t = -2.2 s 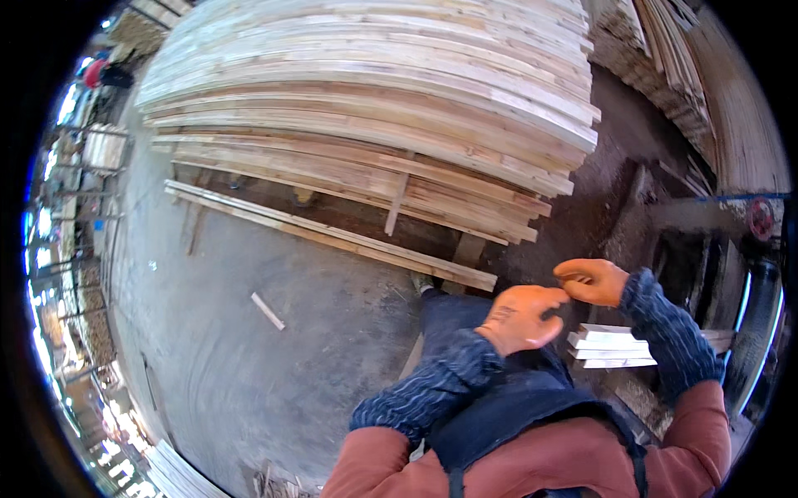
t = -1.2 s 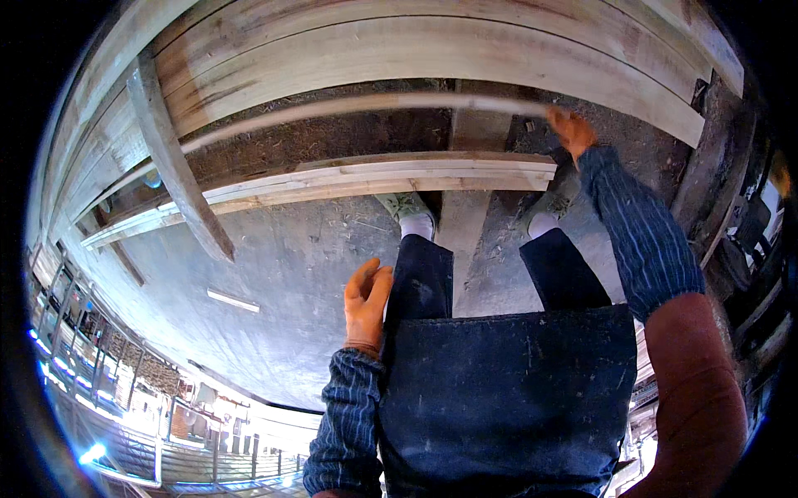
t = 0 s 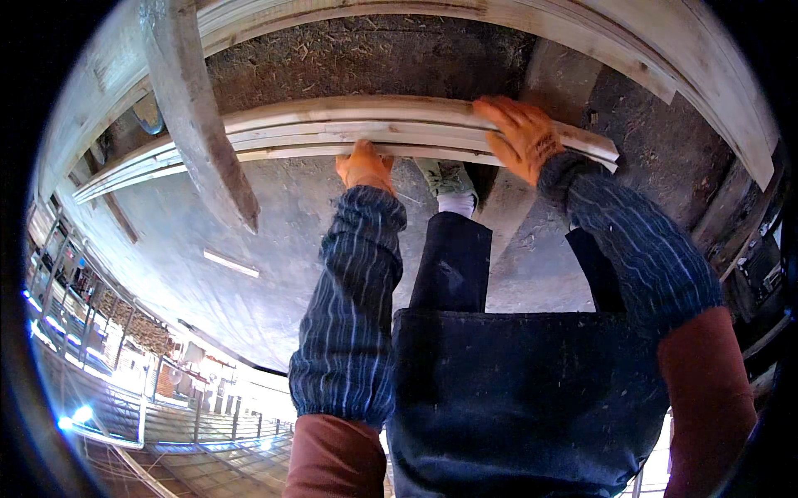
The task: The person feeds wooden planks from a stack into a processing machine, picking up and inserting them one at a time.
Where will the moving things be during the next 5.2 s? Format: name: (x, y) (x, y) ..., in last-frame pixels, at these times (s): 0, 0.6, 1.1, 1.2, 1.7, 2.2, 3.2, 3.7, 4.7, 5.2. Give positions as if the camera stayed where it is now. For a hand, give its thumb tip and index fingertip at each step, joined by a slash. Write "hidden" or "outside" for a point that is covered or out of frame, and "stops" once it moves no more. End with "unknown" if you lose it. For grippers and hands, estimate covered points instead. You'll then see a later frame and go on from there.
bundle of pale wooden planks: (343, 128) (159, 202) hidden hidden hidden hidden hidden hidden hidden hidden
left hand: (369, 138)/(358, 134) (384, 211)/(342, 194) (179, 342)/(91, 305) (144, 350)/(61, 328) (233, 479)/(190, 483) unknown
right hand: (484, 147)/(479, 99) (461, 170)/(413, 123) unknown

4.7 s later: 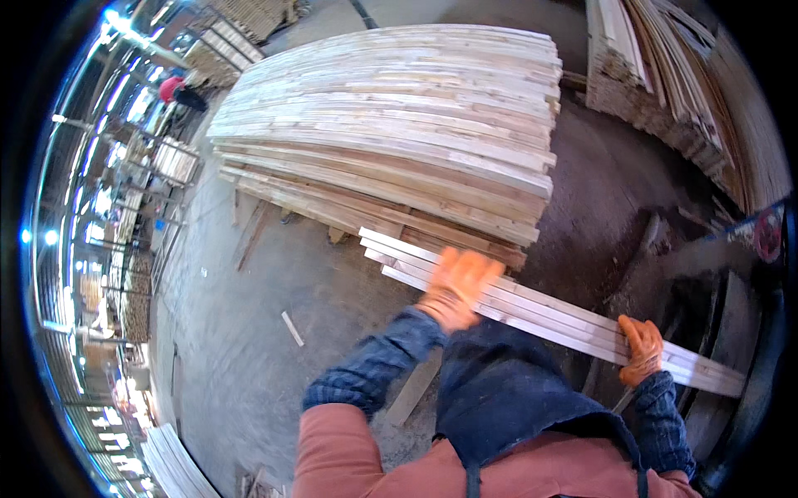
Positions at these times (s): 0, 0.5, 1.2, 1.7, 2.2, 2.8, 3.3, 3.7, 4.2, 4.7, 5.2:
bundle of pale wooden planks: (536, 312) (595, 347) (654, 322) hidden hidden hidden hidden hidden hidden hidden hidden
bundle of pale wooden planks: hidden hidden (408, 224) (400, 238) (395, 230) (379, 237) (382, 246) (384, 251) (338, 211) (333, 202) (401, 234)
left hand: (479, 311)/(498, 263) (511, 343)/(534, 299) (412, 271)/(411, 265) (414, 235)/(406, 234) (411, 226)/(404, 230) (416, 256)/(413, 249) (420, 258)/(419, 245) (403, 240)/(412, 246) (418, 256)/(431, 259) (355, 219)/(359, 190) (349, 243)/(363, 221)
right hand: (629, 364)/(624, 320) (639, 314)/(640, 293) (551, 244)/(553, 249) (548, 247)/(544, 247) (536, 275)/(528, 273) (520, 284)/(528, 289) (531, 293)/(539, 298) (524, 300)/(527, 308) (371, 213)/(382, 213) (443, 266)/(451, 250) (532, 330)/(527, 273)

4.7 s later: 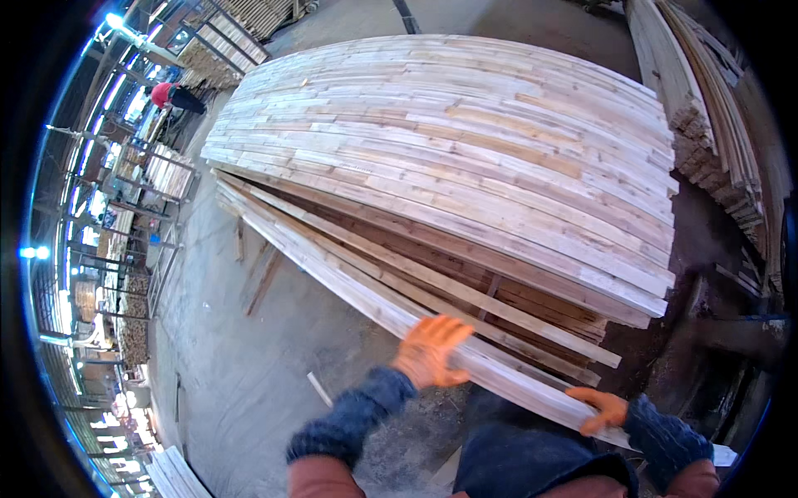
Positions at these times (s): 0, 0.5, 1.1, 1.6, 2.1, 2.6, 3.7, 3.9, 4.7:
bundle of pale wooden planks: (418, 326) (548, 415) (676, 442) (677, 447) (652, 448) (615, 435) (710, 439) (710, 439) hidden
bundle of pale wooden planks: hidden hidden hidden hidden hidden hidden (448, 292) (450, 296) (396, 298)
left hand: (466, 369)/(468, 327) (446, 383)/(464, 355) (628, 438)/(660, 407) (605, 447)/(640, 417) (604, 455)/(630, 420) (533, 442)/(559, 401) (482, 314)/(477, 315) (488, 308)/(480, 303) (533, 393)/(533, 386)
right hand: (579, 433)/(571, 393) (633, 466)/(641, 422) (673, 452)/(702, 419) (677, 455)/(699, 422) (665, 452)/(679, 426) (688, 459)/(706, 424) (535, 345)/(540, 316) (519, 346)/(527, 322) (438, 340)/(440, 312)

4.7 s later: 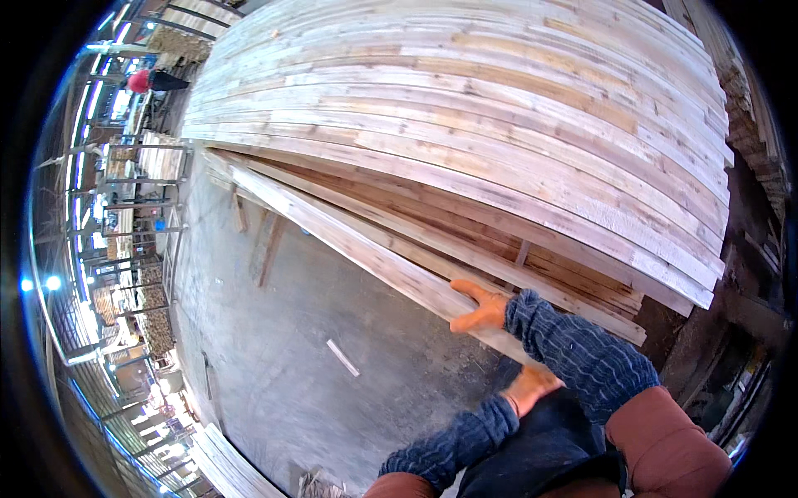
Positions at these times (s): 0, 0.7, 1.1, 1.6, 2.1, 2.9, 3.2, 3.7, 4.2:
bundle of pale wooden planks: (405, 276) (518, 365) (639, 443) (695, 454) (699, 459) (652, 471) (663, 454) (668, 473) hidden
left hand: (563, 379)/(563, 369) (434, 343)/(453, 305) (519, 390)/(536, 361) (643, 442)/(680, 413) (579, 426)/(626, 395) (554, 434)/(596, 408) (584, 430)/(624, 400) (611, 448)/(651, 420) (513, 342)/(517, 339)
right hand: (458, 328)/(459, 286) (625, 453)/(638, 405) (668, 456)/(689, 422) (668, 442)/(696, 418) (703, 438)/(725, 419) (678, 453)/(702, 425) (688, 448)/(711, 421) (672, 456)/(682, 433) (589, 372)/(584, 343)

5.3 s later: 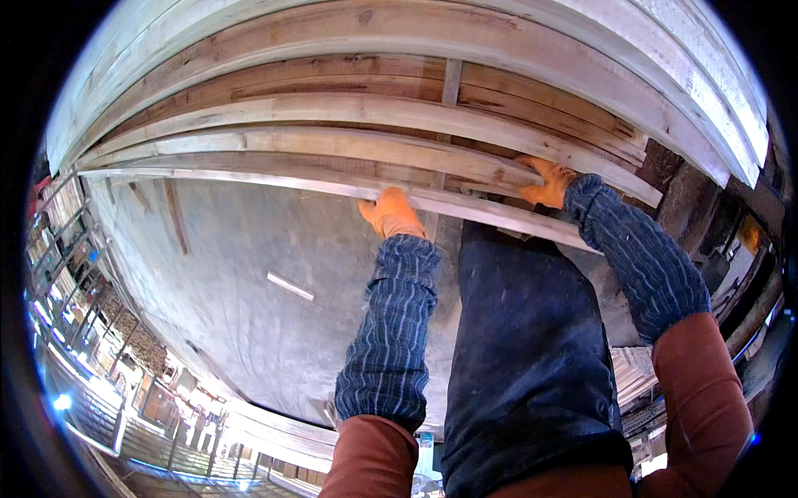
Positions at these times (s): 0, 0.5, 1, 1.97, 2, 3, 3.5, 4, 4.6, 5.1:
bundle of pale wooden planks: (362, 177) (339, 179) (364, 170) (308, 204) (297, 220) hidden hidden hidden (691, 467) (695, 351)
left hand: (387, 182)/(369, 188) (379, 183)/(374, 188) (386, 171)/(357, 195) (368, 199)/(389, 184) (371, 209)/(393, 196) (275, 320)/(363, 228) outside/(695, 358) (715, 400)/(715, 317) (575, 434)/(631, 338) (698, 358)/(702, 326)
right hand: (523, 193)/(522, 162) (522, 191)/(519, 158) (519, 189)/(517, 155) (509, 212)/(499, 205) (504, 221)/(491, 209) (695, 416)/(727, 394) (711, 380)/(741, 381) (729, 350)/(754, 335) (704, 399)/(726, 328) (728, 367)/(743, 307)

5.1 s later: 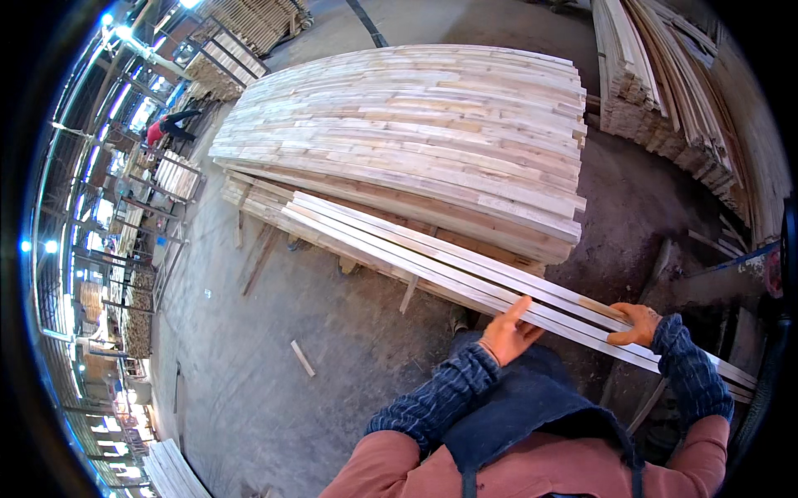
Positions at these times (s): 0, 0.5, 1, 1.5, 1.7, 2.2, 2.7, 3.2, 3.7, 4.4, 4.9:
bundle of pale wooden planks: (511, 293) (555, 317) (585, 350) (610, 372) (610, 372) hidden hidden hidden hidden hidden hidden
bundle of pale wooden planks: hidden hidden (398, 231) (398, 231) (417, 233) (414, 271) (419, 250) (396, 229) (393, 262) (374, 253) (342, 220)
left hand: (522, 301)/(534, 298) (503, 331)/(525, 290) (488, 335)/(510, 293) (439, 265)/(443, 265) (410, 259)/(411, 259) (402, 247)/(405, 249) (403, 243)/(399, 254) (379, 207)/(380, 211) (385, 244)/(378, 249) (386, 249)/(402, 256) (434, 295)/(442, 287)
right hand: (608, 343)/(610, 305) (622, 365)/(623, 316) (640, 334)/(640, 311) (533, 299)/(537, 289) (524, 293)/(532, 281) (495, 306)/(505, 291) (581, 266)/(601, 260) (578, 264)/(600, 269) (560, 315)/(574, 312) (455, 276)/(458, 279) (425, 285)/(436, 269)

